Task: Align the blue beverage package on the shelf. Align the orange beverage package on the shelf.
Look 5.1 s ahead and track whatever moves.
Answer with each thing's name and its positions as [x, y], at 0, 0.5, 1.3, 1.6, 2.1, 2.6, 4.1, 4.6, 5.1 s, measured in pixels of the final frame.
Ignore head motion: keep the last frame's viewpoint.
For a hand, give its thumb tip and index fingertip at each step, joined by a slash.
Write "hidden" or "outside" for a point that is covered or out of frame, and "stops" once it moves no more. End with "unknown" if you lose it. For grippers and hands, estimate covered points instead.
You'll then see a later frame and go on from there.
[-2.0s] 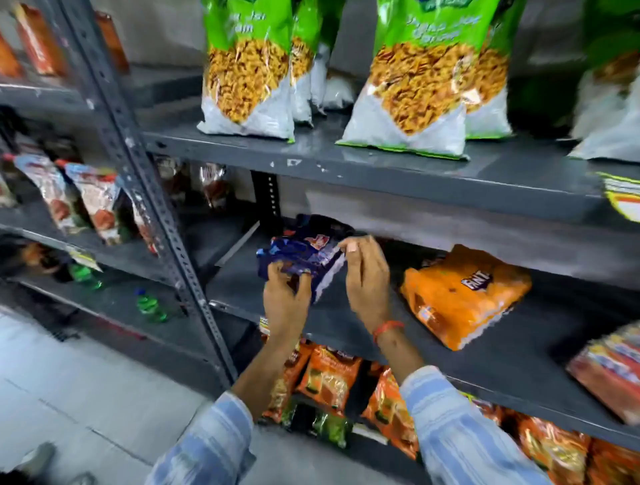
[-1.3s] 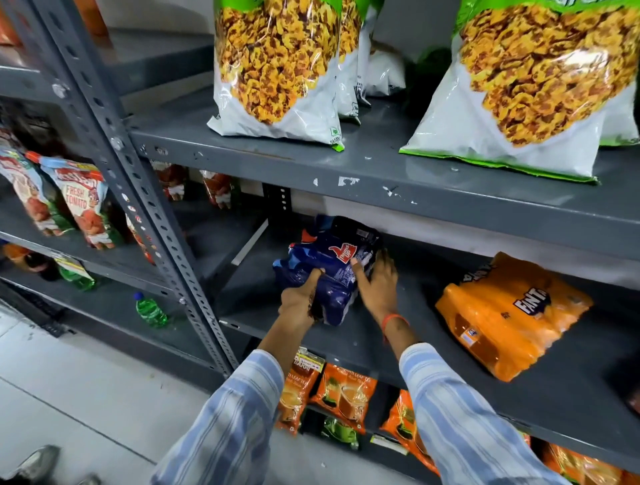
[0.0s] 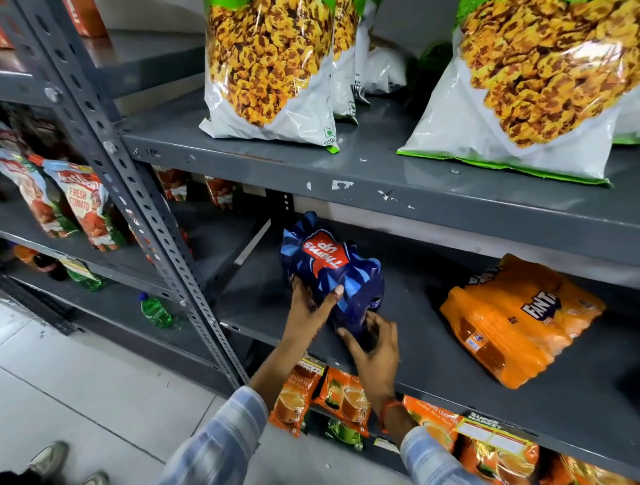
blue Thums Up bottle pack: [332, 277] [331, 272] [326, 267] [324, 262] [321, 269] [291, 285] [253, 278] stops
orange Fanta bottle pack: [521, 318] [521, 318] [521, 318] [521, 318] [521, 318] [521, 318] [534, 316] [551, 335] [533, 332]
left hand: [347, 292]/[307, 267] [363, 311]/[326, 276] [349, 320]/[294, 287] [331, 292]/[277, 272] [280, 276]/[275, 258] [243, 284]/[244, 267] [528, 361]/[468, 305] [543, 355]/[503, 312] [534, 335]/[491, 296]
right hand: [342, 330]/[361, 313] [364, 320]/[381, 293] [342, 327]/[343, 308] [320, 340]/[317, 316] [355, 281]/[377, 267] [317, 312]/[342, 287] [566, 356]/[590, 342] [594, 360]/[629, 337] [606, 380]/[617, 350]

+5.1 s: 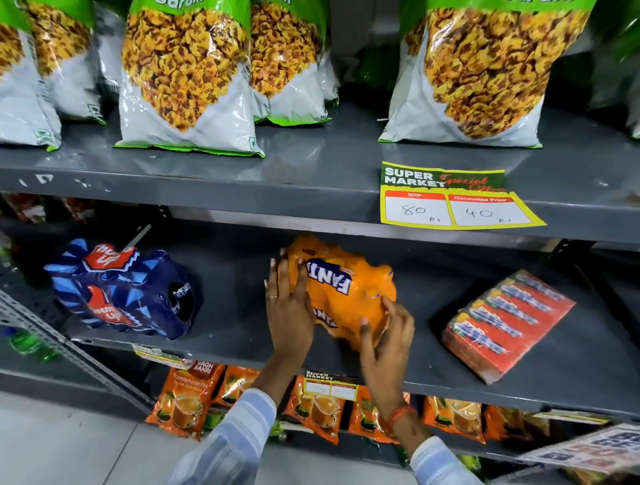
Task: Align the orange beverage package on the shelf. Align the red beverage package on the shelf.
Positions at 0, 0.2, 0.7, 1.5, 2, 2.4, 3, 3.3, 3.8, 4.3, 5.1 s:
orange Fanta bottle pack: [340, 290] [335, 288] [335, 289] [329, 294] [311, 308] [317, 315] [323, 316] stops
red juice carton pack: [508, 324] [508, 324] [508, 324] [508, 324] [508, 324] [508, 324] [508, 324] [506, 324] [546, 336] [552, 342] [559, 350]
left hand: [328, 291]/[304, 265] [344, 294]/[315, 273] [344, 298]/[321, 274] [299, 296]/[279, 271] [265, 300]/[258, 279] [272, 303]/[263, 284] [471, 346]/[425, 306] [503, 329]/[459, 338] [512, 357]/[473, 319] [483, 366]/[485, 335] [554, 339]/[526, 305]
right hand: [368, 315]/[386, 291] [372, 299]/[392, 273] [358, 305]/[350, 285] [377, 271]/[381, 258] [357, 305]/[367, 286] [364, 317]/[376, 297] [507, 324]/[518, 295] [541, 314]/[567, 296] [593, 337]/[601, 331] [619, 345]/[630, 334] [616, 390]/[605, 381]

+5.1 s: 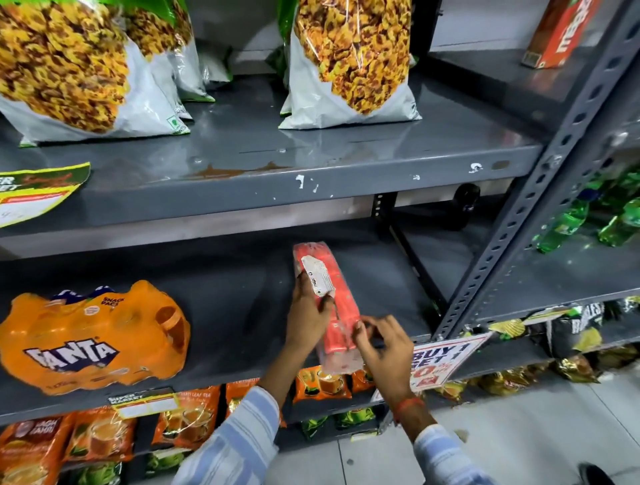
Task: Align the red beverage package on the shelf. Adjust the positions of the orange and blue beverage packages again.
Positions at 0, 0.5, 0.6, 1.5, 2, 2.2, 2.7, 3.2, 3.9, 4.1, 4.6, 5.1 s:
orange Fanta bottle pack: [95, 338] [95, 338] [95, 338] [95, 338] [95, 338] [95, 338] [95, 338] [95, 338] [95, 338] [90, 339] [112, 336] [119, 334]
red juice carton pack: [328, 305] [324, 285] [322, 291] [348, 306] [358, 309] [362, 310] [341, 311] [321, 311] [364, 305] stops
left hand: [330, 296]/[312, 272] [321, 314]/[317, 283] [316, 320]/[314, 285] [313, 326]/[322, 302] [327, 331]/[337, 309] [328, 327]/[324, 295] [293, 335]/[278, 306] [273, 337]/[256, 309] [51, 357]/outside [39, 365]/[22, 337] [60, 359]/[46, 334] outside
right hand: [360, 327]/[359, 321] [352, 293]/[352, 278] [358, 272]/[365, 253] [398, 300]/[403, 283] [418, 312]/[418, 293] [419, 308]/[424, 290] [396, 304]/[395, 303] [375, 309]/[383, 301] [123, 342]/[159, 304] [119, 335]/[155, 300] [146, 337]/[171, 301] outside/[37, 300]

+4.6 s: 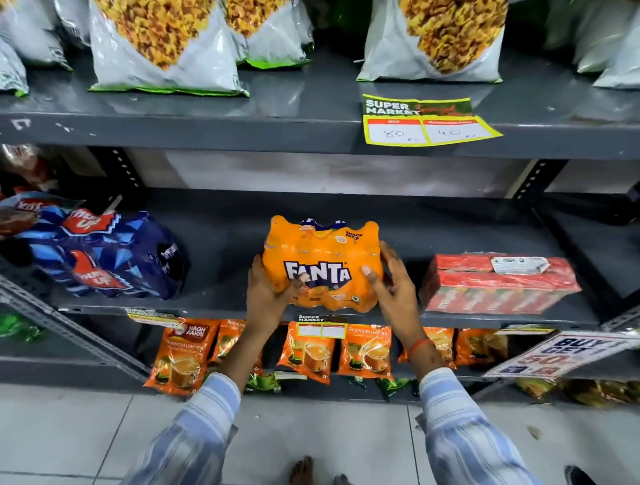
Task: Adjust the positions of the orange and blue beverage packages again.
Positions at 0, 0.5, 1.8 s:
blue Thums Up bottle pack: [103, 253] [103, 253] [190, 257]
left hand: [308, 272]/[268, 253] [245, 249]/[199, 218] [107, 261]/[76, 232]
right hand: [366, 269]/[380, 243] [296, 244]/[319, 219] [141, 262]/[173, 227]

